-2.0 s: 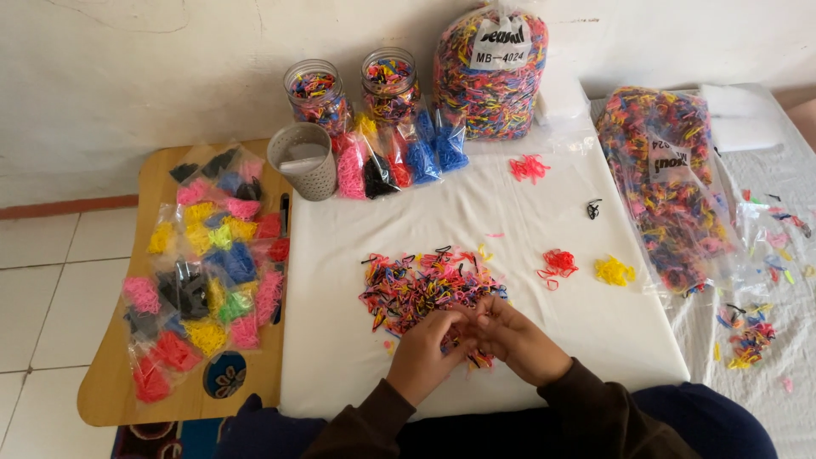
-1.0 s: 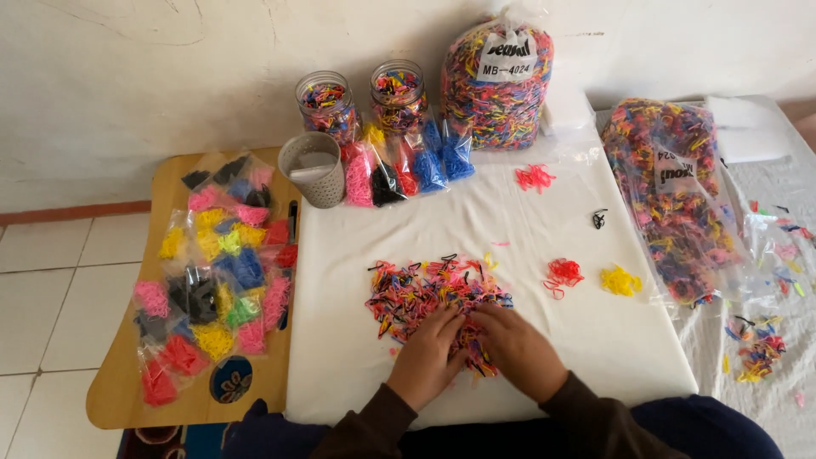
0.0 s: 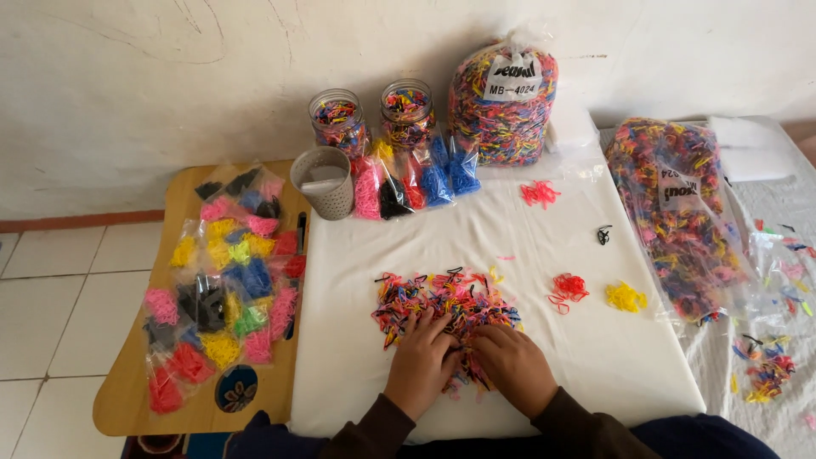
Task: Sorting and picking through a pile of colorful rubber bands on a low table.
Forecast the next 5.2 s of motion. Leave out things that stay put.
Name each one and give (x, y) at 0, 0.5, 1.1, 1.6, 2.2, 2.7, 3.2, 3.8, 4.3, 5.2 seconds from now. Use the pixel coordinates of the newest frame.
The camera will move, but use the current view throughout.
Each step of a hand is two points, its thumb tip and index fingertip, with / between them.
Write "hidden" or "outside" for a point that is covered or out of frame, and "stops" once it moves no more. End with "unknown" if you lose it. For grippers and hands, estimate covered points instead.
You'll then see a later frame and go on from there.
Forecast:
left hand: (457, 356)/(452, 349) (455, 336)/(453, 328) (452, 336)/(457, 322) (459, 342)/(458, 332) (463, 351)/(454, 309) (473, 368)/(455, 319) (456, 344)/(450, 331) (465, 351)/(461, 320) (464, 353)/(462, 321) (463, 354)/(463, 328)
right hand: (477, 354)/(473, 341) (485, 338)/(482, 332) (485, 345)/(475, 334) (482, 343)/(476, 335) (482, 348)/(472, 313) (472, 364)/(466, 321) (485, 351)/(476, 333) (480, 353)/(468, 318) (481, 351)/(466, 319) (483, 342)/(473, 327)

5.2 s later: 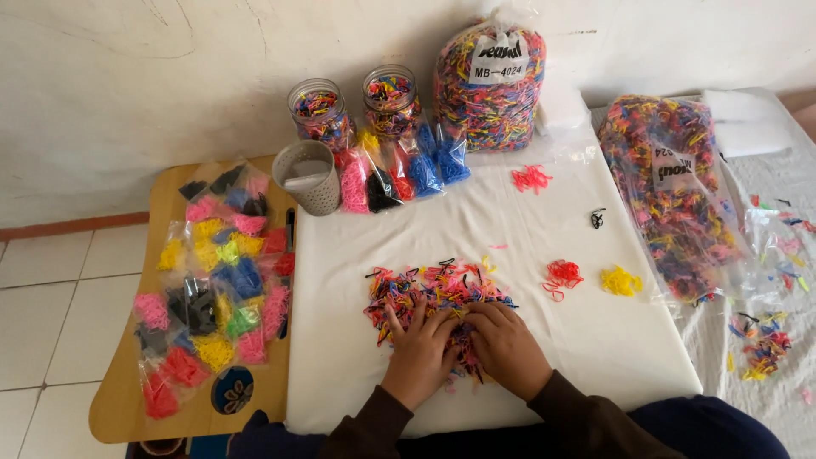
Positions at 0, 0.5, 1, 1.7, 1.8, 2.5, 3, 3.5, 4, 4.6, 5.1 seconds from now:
yellow rubber band: hidden hidden (468, 314) (469, 319) (467, 319) (470, 312) (471, 315) (463, 327) (464, 334) (630, 280) (622, 270)
left hand: (457, 346)/(455, 320) (456, 343)/(454, 315) (452, 342)/(462, 311) (458, 339)/(461, 312) (460, 342)/(460, 311) (450, 329)/(452, 320) (442, 324)/(447, 311) (456, 337)/(455, 320) (461, 346)/(462, 320) (456, 340)/(460, 318) (455, 341)/(458, 320)
right hand: (475, 334)/(465, 319) (472, 342)/(457, 318) (479, 327)/(470, 302) (483, 318)/(477, 313) (482, 321)/(476, 314) (486, 316)/(483, 311) (486, 325)/(484, 319) (474, 335)/(462, 318) (471, 339)/(466, 335) (641, 288)/(642, 285) (644, 272)/(630, 273)

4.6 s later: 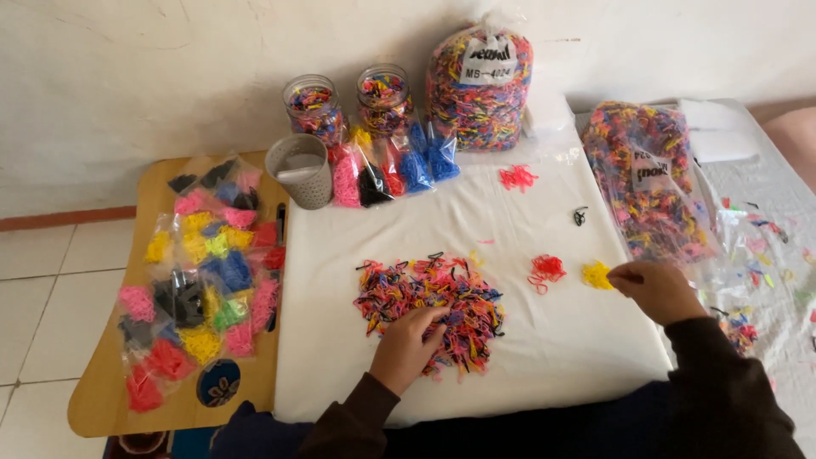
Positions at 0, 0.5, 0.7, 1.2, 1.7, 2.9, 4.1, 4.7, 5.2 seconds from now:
yellow rubber band: hidden hidden hidden hidden hidden (443, 305) (459, 313) (468, 320) (461, 320)
left hand: (441, 330)/(446, 308) (440, 330)/(444, 310) (438, 326)/(441, 309) (417, 317)/(417, 297) (415, 329)/(413, 313) (430, 322)/(440, 299) (441, 335)/(455, 314) (445, 331)/(450, 308) (457, 342)/(455, 321)
right hand: (615, 282)/(616, 280) (619, 268)/(606, 270) (625, 267)/(602, 256) (613, 280)/(585, 272) (615, 278)/(588, 269) (468, 325)/(458, 301) (464, 322)/(461, 303) (471, 322)/(466, 309) (465, 327)/(465, 320)

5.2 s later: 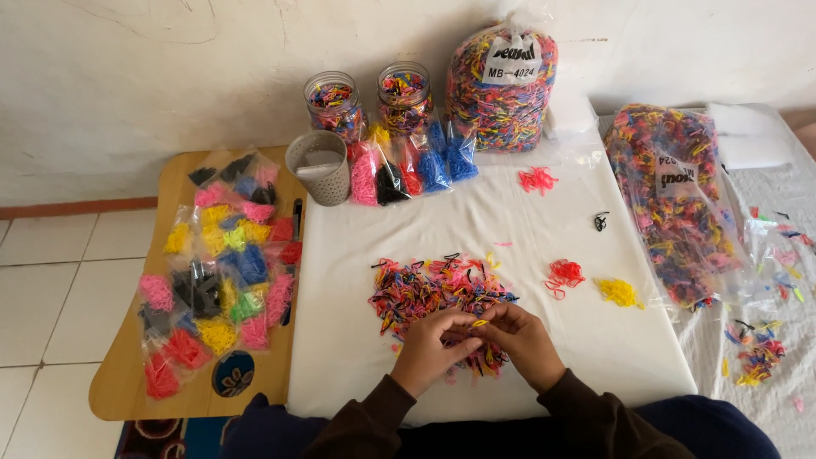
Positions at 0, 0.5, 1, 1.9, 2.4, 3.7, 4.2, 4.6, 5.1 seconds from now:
yellow rubber band: (479, 323) (480, 322) (486, 318) (477, 330) (618, 283) hidden hidden hidden hidden
left hand: (476, 345)/(474, 324) (470, 334)/(470, 321) (467, 338)/(467, 317) (464, 334)/(465, 309) (464, 337)/(464, 312) (441, 326)/(440, 304) (461, 346)/(466, 331) (452, 342)/(458, 325) (474, 347)/(470, 317)
right hand: (483, 330)/(483, 323) (484, 331)/(481, 323) (488, 326)/(488, 315) (478, 337)/(472, 330) (627, 285)/(627, 278) (615, 294)/(604, 283) (502, 356)/(495, 351) (492, 343)/(491, 340) (487, 340)/(483, 335)

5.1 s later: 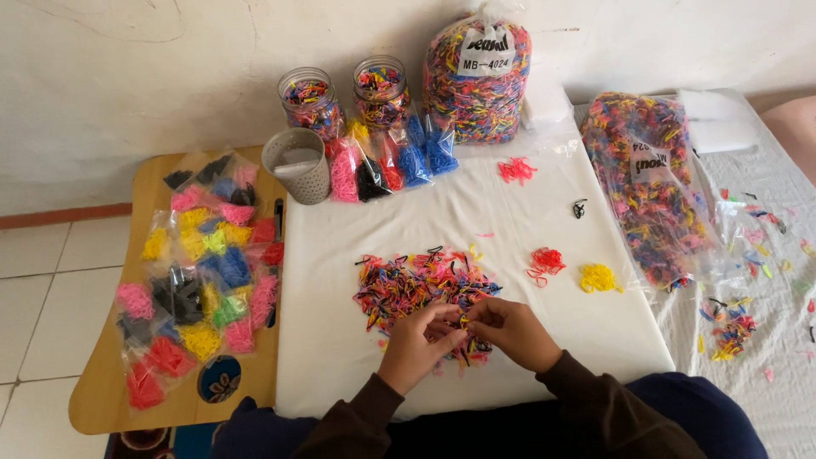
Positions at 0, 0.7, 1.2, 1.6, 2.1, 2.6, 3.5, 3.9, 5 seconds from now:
yellow rubber band: (463, 323) (465, 318) (467, 315) (460, 313) (455, 326) (482, 311) (614, 274) (587, 273) hidden
left hand: (462, 338)/(458, 309) (442, 314)/(441, 307) (446, 317)/(449, 306) (455, 326)/(456, 315) (450, 327)/(453, 319) (459, 337)/(464, 312) (428, 312)/(431, 297) (435, 334)/(428, 335) (414, 300)/(412, 283)
right hand: (475, 330)/(471, 326) (483, 348)/(473, 347) (473, 323)/(472, 323) (467, 322)/(465, 318) (462, 334)/(461, 325) (486, 322)/(485, 313) (621, 282)/(618, 269) (593, 276)/(597, 274) (567, 264)/(571, 260)

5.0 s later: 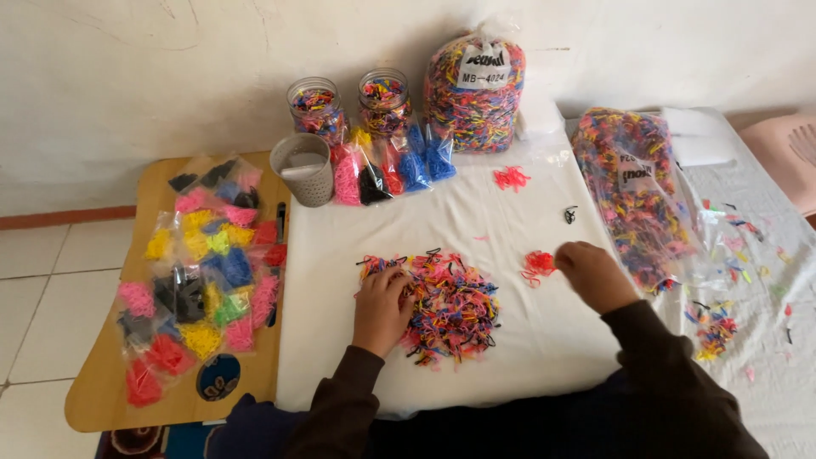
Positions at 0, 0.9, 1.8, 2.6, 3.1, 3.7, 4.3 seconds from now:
left hand: (413, 298)/(410, 282) (416, 297)/(418, 288) (433, 308)/(437, 299) (441, 323)/(444, 304) stops
right hand: (556, 265)/(559, 262) (499, 320)/(492, 311) (496, 310)/(492, 306) (484, 301)/(485, 295) (477, 304)/(477, 295) (475, 309)/(473, 304) (480, 311)/(477, 303)

